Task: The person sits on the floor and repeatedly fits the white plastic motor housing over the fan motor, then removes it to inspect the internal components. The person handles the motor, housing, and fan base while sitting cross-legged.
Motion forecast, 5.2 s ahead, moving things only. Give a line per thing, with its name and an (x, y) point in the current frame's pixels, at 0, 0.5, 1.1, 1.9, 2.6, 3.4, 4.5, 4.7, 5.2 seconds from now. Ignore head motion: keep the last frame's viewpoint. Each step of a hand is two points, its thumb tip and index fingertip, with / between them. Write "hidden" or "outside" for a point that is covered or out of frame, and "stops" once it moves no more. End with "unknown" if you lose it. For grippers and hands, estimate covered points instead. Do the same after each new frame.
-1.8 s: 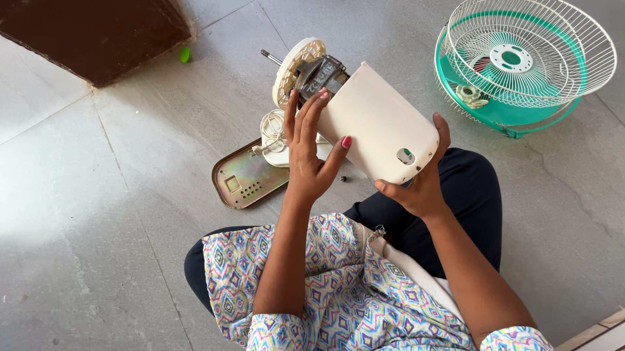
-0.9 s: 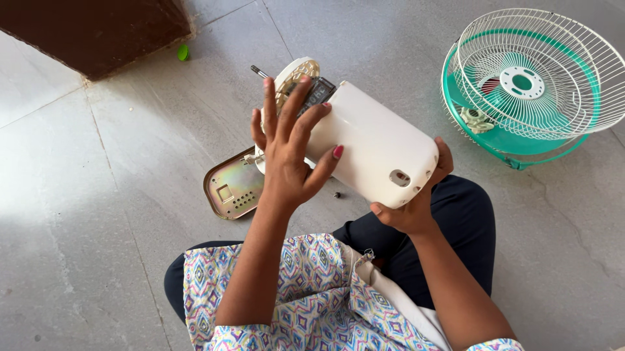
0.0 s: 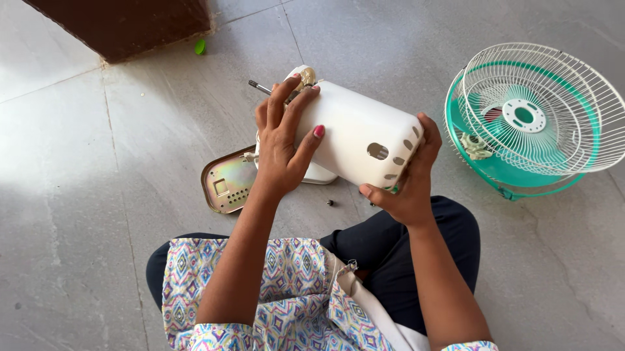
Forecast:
white plastic motor housing: (359, 135) (359, 134) (360, 138) (360, 127) (361, 128) (354, 139) (368, 148) (369, 149) (364, 155)
fan motor with white stand: (298, 109) (295, 110) (297, 113) (295, 111) (294, 113) (301, 119) (312, 132) stops
left hand: (322, 130)/(315, 91) (319, 130)/(312, 91) (324, 133)/(316, 96) (323, 132)/(303, 84) (325, 137)/(303, 86) (311, 180)/(308, 156) (304, 183)/(285, 134) (306, 178)/(284, 136) (301, 169)/(282, 139)
right hand: (361, 187)/(421, 119) (355, 181)/(419, 119) (360, 187)/(423, 121) (361, 172)/(421, 109) (364, 169)/(420, 107) (357, 194)/(415, 128) (366, 195)/(420, 133) (370, 197)/(420, 134) (368, 205)/(419, 140)

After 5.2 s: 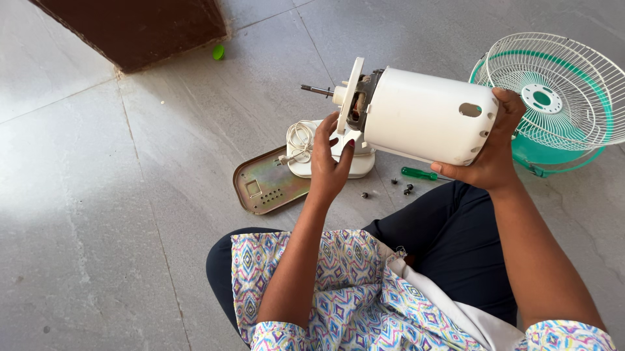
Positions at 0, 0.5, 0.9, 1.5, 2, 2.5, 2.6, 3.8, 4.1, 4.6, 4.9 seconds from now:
white plastic motor housing: (430, 117) (430, 116) (426, 115) (440, 116) (437, 115) (436, 114) (437, 116) (473, 136) (466, 140) (468, 139) (470, 137)
left hand: (350, 143)/(334, 113) (349, 148)/(335, 113) (348, 153)/(334, 114) (349, 153)/(327, 115) (354, 156)/(336, 119) (356, 158)/(332, 119) (357, 157)/(330, 118) (371, 172)/(364, 155) (405, 153)/(401, 139) (401, 116)/(398, 114) (406, 104)/(402, 108)
right hand: (432, 167)/(492, 94) (431, 167)/(496, 95) (426, 165)/(494, 96) (439, 167)/(510, 97) (432, 169)/(504, 105) (440, 167)/(480, 94) (443, 167)/(482, 96) (465, 180)/(522, 139) (462, 180)/(518, 137) stops

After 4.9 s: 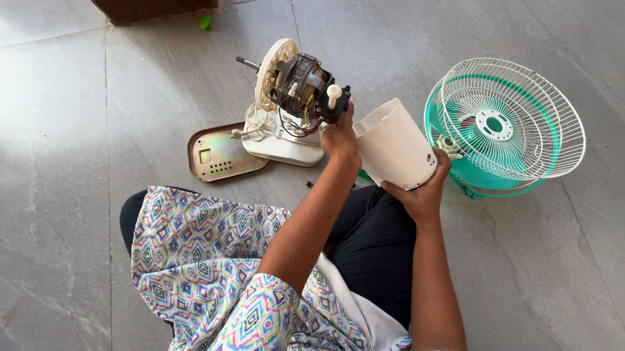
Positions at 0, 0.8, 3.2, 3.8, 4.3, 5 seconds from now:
white plastic motor housing: (395, 145) (396, 147) hidden (509, 52) (457, 68) (423, 104)
left hand: (350, 106)/(349, 110) (343, 106)/(345, 113) (230, 314)/(250, 308) (379, 124)/(372, 106) (367, 108)/(342, 92) (356, 136)/(339, 105)

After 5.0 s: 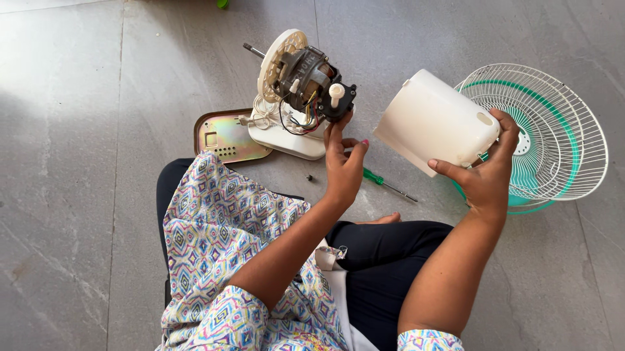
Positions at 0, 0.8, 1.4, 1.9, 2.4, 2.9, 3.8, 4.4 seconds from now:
white plastic motor housing: (436, 123) (429, 120) (407, 153) (403, 156) (408, 160) stops
fan motor with white stand: (301, 93) (301, 85) (297, 86) (296, 87) (296, 89) (304, 96) (300, 98) (323, 81)
left hand: (364, 144)/(350, 110) (363, 153)/(346, 117) (369, 149)/(345, 110) (367, 152)/(344, 114) (358, 162)/(345, 121) (331, 134)/(367, 61) (310, 123)/(335, 97) (333, 101)/(344, 44)
right hand: (429, 162)/(490, 115) (418, 157)/(479, 107) (396, 174)/(410, 124) (377, 150)/(394, 118) (347, 136)/(353, 107) (323, 129)/(337, 110) (328, 125)/(329, 117) (372, 98)/(373, 90)

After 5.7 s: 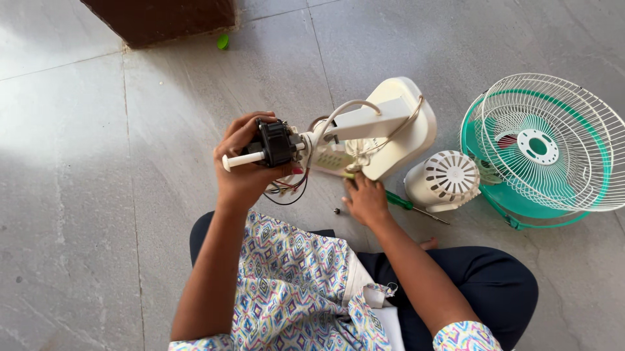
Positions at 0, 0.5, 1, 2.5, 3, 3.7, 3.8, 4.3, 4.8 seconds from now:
white plastic motor housing: (442, 180) (442, 180) (442, 180) (442, 180) (456, 185) (467, 211) (473, 222) (412, 203) (278, 96)
fan motor with white stand: (317, 138) (313, 140) (308, 141) (317, 154) (314, 146) (316, 150) (316, 151) (316, 154) (302, 156)
metal base plate: (337, 159) (389, 148) (404, 146) (424, 127) (415, 141) stops
left hand: (298, 167)/(275, 123) (288, 175)/(263, 142) (272, 177)/(254, 145) (277, 185)/(260, 156) (276, 177)/(258, 144) (284, 176)/(265, 147) (284, 176)/(265, 147) (287, 174)/(268, 148) (293, 171)/(272, 144)
right hand: (343, 199)/(346, 178) (365, 183)/(378, 163) (369, 177)/(384, 160) (378, 171)/(396, 154) (407, 177)/(426, 160) (465, 219)/(520, 189) (478, 241)/(540, 212) (465, 216)/(485, 183) (315, 122)/(338, 59)

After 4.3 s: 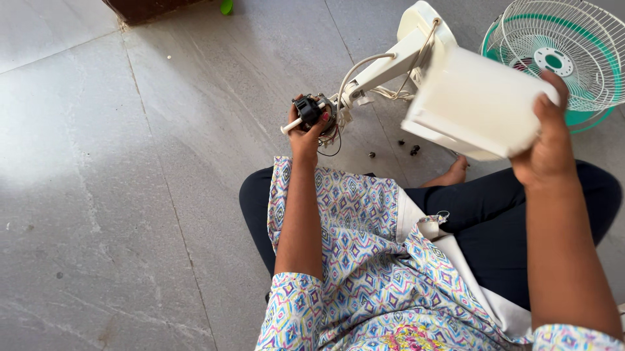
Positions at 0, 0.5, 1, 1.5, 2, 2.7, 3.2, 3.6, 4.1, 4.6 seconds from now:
white plastic motor housing: (478, 103) (351, 22) (373, 77) (372, 86) (361, 92) (308, 90) (338, 65) (516, 23) (503, 36) (477, 57)
fan motor with white stand: (353, 93) (338, 98) (317, 105) (316, 112) (309, 119) (325, 141) (329, 136) (353, 89) (353, 83) (360, 62)
left hand: (327, 117)/(302, 97) (331, 115)/(304, 92) (330, 113)/(303, 88) (304, 119)/(299, 92) (267, 127)/(296, 98) (276, 124)/(288, 109) (280, 122)/(296, 100) (334, 118)/(302, 91) (321, 107)/(299, 89) (324, 91)/(297, 59)
right hand: (538, 98)/(544, 72) (373, 42)/outside (410, 96)/(388, 46) (402, 106)/(391, 53) (396, 117)/(388, 51) (337, 119)/(307, 62) (367, 101)/(332, 5) (568, 65)/(532, 9) (543, 47)/(482, 26) (509, 51)/(455, 40)

